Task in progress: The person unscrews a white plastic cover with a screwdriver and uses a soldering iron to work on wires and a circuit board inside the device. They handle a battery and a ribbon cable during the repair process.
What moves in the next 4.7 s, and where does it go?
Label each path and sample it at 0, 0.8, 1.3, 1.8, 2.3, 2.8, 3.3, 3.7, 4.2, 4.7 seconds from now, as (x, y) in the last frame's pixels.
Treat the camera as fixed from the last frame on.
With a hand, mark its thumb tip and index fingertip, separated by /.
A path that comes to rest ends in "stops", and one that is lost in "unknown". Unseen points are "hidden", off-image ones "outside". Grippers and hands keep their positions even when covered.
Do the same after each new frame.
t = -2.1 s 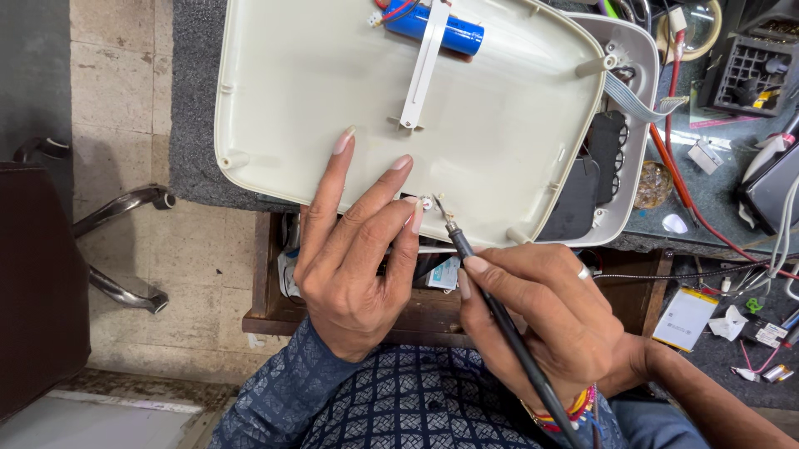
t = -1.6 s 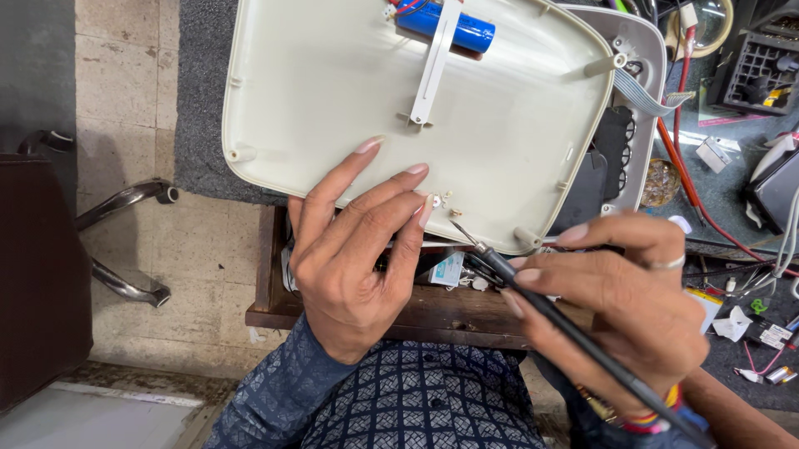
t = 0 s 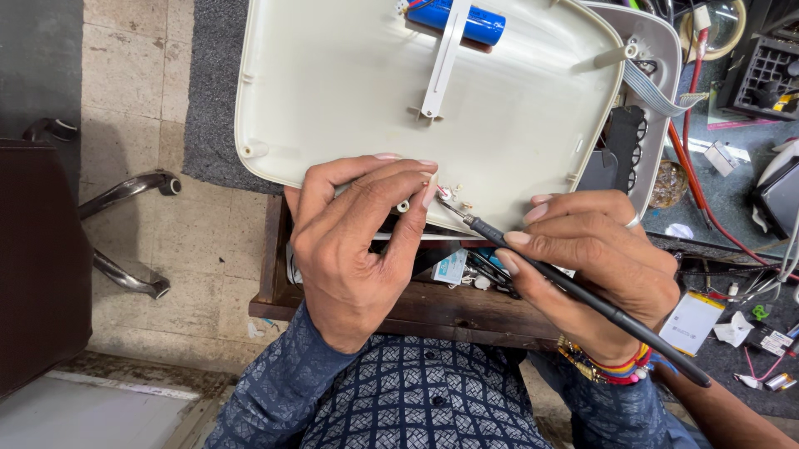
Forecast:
white plastic cover with blue battery: (434, 87) (436, 86) (436, 84) (435, 86) (436, 85) (437, 89) (450, 94) (458, 91) (466, 103) (448, 91)
black soldering iron: (574, 291) (571, 292) (574, 295) (574, 294) (562, 294) (557, 293) (546, 326) (552, 328) (574, 338) (605, 324)
left hand: (426, 192)/(428, 180) (429, 190)/(430, 178) (429, 192)/(429, 179) (429, 192)/(428, 179) (429, 192)/(428, 179) (432, 194)/(430, 181) (391, 255)/(336, 166) (314, 114)/(258, 42) (375, 213)/(324, 154) (414, 235)/(359, 229)
right hand: (501, 251)/(520, 234) (501, 255)/(521, 238) (503, 255)/(523, 238) (503, 257)/(522, 240) (500, 255)/(517, 242) (499, 254)/(517, 246) (500, 281)/(521, 276) (510, 277)/(534, 276) (544, 283)/(571, 287) (570, 264)/(598, 268)

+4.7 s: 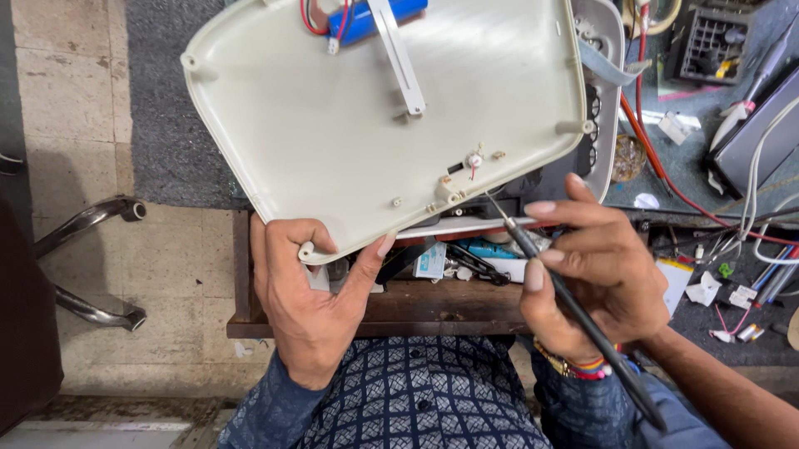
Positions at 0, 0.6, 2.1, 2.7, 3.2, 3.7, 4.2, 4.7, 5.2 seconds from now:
black soldering iron: (574, 309) (549, 293) (530, 290) (523, 293) (522, 300) (510, 300) (566, 303) (578, 285) (577, 286)
left hand: (382, 242)/(325, 243) (383, 240)/(326, 245) (389, 243)/(330, 252) (389, 242)/(332, 253) (390, 242)/(331, 255) (390, 241)/(331, 255) (381, 246)/(322, 254) (363, 245)/(302, 249) (363, 246)/(301, 254)
right hand: (535, 254)/(562, 255) (494, 231)/(523, 231) (481, 237)/(510, 238) (477, 239)/(507, 237) (481, 251)/(516, 238) (474, 236)/(501, 237) (515, 250)/(549, 248) (513, 237)/(535, 229) (514, 234)/(534, 229)

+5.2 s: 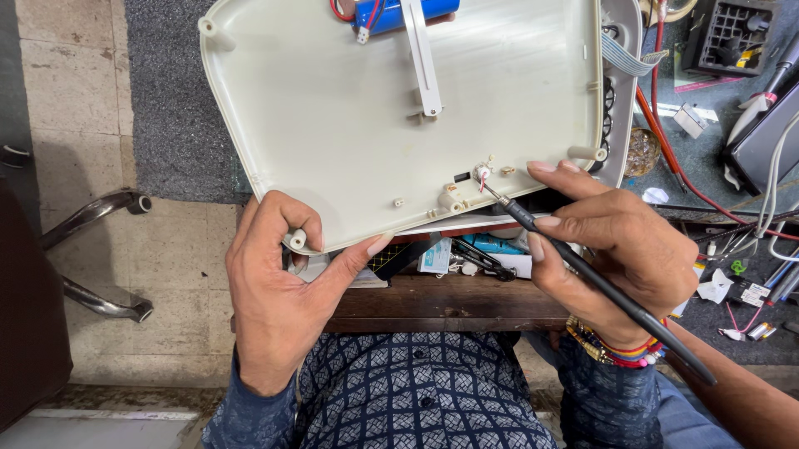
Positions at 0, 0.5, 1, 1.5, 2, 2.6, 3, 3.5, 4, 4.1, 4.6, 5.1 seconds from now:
white plastic cover with blue battery: (416, 91) (416, 91) (417, 89) (418, 90) (416, 90) (418, 89) (417, 89) (415, 92) (419, 91) (420, 93) (412, 76) (438, 49)
black soldering iron: (597, 282) (595, 285) (590, 285) (578, 288) (581, 292) (592, 287) (604, 286) (605, 286) (590, 293) (593, 297) (657, 269) (635, 229)
left hand: (374, 238)/(312, 244) (373, 237)/(313, 246) (373, 236)/(314, 245) (375, 235)/(314, 244) (374, 235)/(316, 244) (374, 235)/(315, 244) (373, 237)/(314, 246) (372, 240)/(312, 247) (377, 240)/(316, 247) (377, 240)/(319, 247) (313, 197)/(243, 142) (266, 85)/(231, 2)
right hand: (531, 227)/(553, 222) (531, 228)/(554, 223) (527, 233)/(551, 224) (523, 230)/(545, 225) (527, 231)/(549, 228) (533, 232)/(555, 226) (535, 237)/(560, 231) (530, 232)/(554, 224) (521, 230)/(550, 223) (525, 233)/(552, 226) (584, 243)/(607, 214) (548, 214)/(560, 191)

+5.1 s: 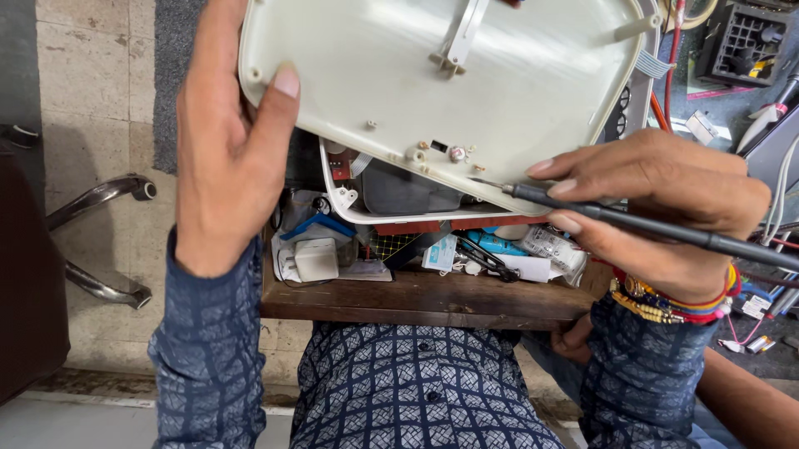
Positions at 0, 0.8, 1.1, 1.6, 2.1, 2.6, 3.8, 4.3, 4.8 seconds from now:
white plastic cover with blue battery: (457, 45) (468, 74) (462, 70) stops
black soldering iron: (644, 224) (611, 231) (595, 241) (583, 233) (585, 239) (585, 242) (579, 243) stops
left hand: (290, 72)/outside (324, 29)/outside (352, 40)/outside stops
right hand: (558, 209)/(571, 186) (521, 223)/(528, 200) (504, 227)/(512, 194) (490, 224)/(497, 186) (486, 211)/(500, 190) (483, 209)/(500, 191) (486, 211)/(502, 194) (486, 216)/(501, 195) (493, 214)/(510, 193)

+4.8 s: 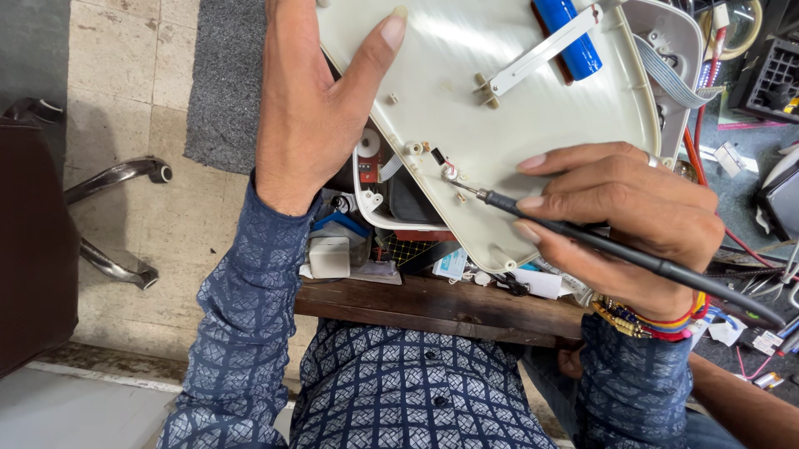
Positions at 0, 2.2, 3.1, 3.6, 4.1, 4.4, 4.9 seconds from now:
white plastic cover with blue battery: (503, 71) hidden (451, 69) (442, 72) stops
black soldering iron: (613, 248) (681, 314) (615, 289) (599, 284) (579, 289) (591, 280) (599, 280)
right hand: (526, 219)/(545, 200) (637, 264)/(679, 251) (563, 215)/(597, 214) (553, 210)/(577, 210) (540, 219)/(564, 216) (546, 215)/(569, 212) (553, 216)/(577, 213)

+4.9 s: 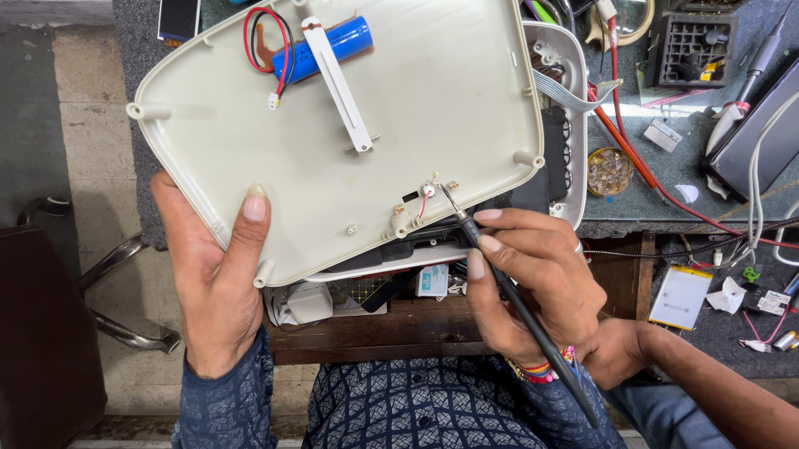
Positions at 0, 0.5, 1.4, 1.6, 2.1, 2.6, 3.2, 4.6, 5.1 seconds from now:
white plastic cover with blue battery: (345, 130) (344, 132) (303, 184) (240, 197) (253, 194) (324, 166) (365, 132) (364, 136) (380, 131)
black soldering iron: (519, 307) (521, 302) (755, 102) (699, 65) (601, 57) outside outside outside (765, 292)
gray ribbon cable with small red circuit board: (556, 90) (556, 90) (556, 90) (556, 90) (553, 44) outside outside (795, 144) (692, 109)
left hand: (255, 196)/(210, 156) (256, 194)/(212, 159) (180, 214)/(175, 169) (118, 240)/(115, 186) (119, 232)/(121, 181) (189, 187)/(186, 142) (257, 165)/(255, 137) (252, 162)/(249, 134) (246, 172)/(247, 145)
right hand: (471, 247)/(486, 245) (470, 246)/(484, 240) (688, 70)/(692, 40) (603, 62)/(631, 28) (560, 50)/(588, 25) outside (783, 156)/outside (790, 131)/outside (781, 226)/(760, 166)

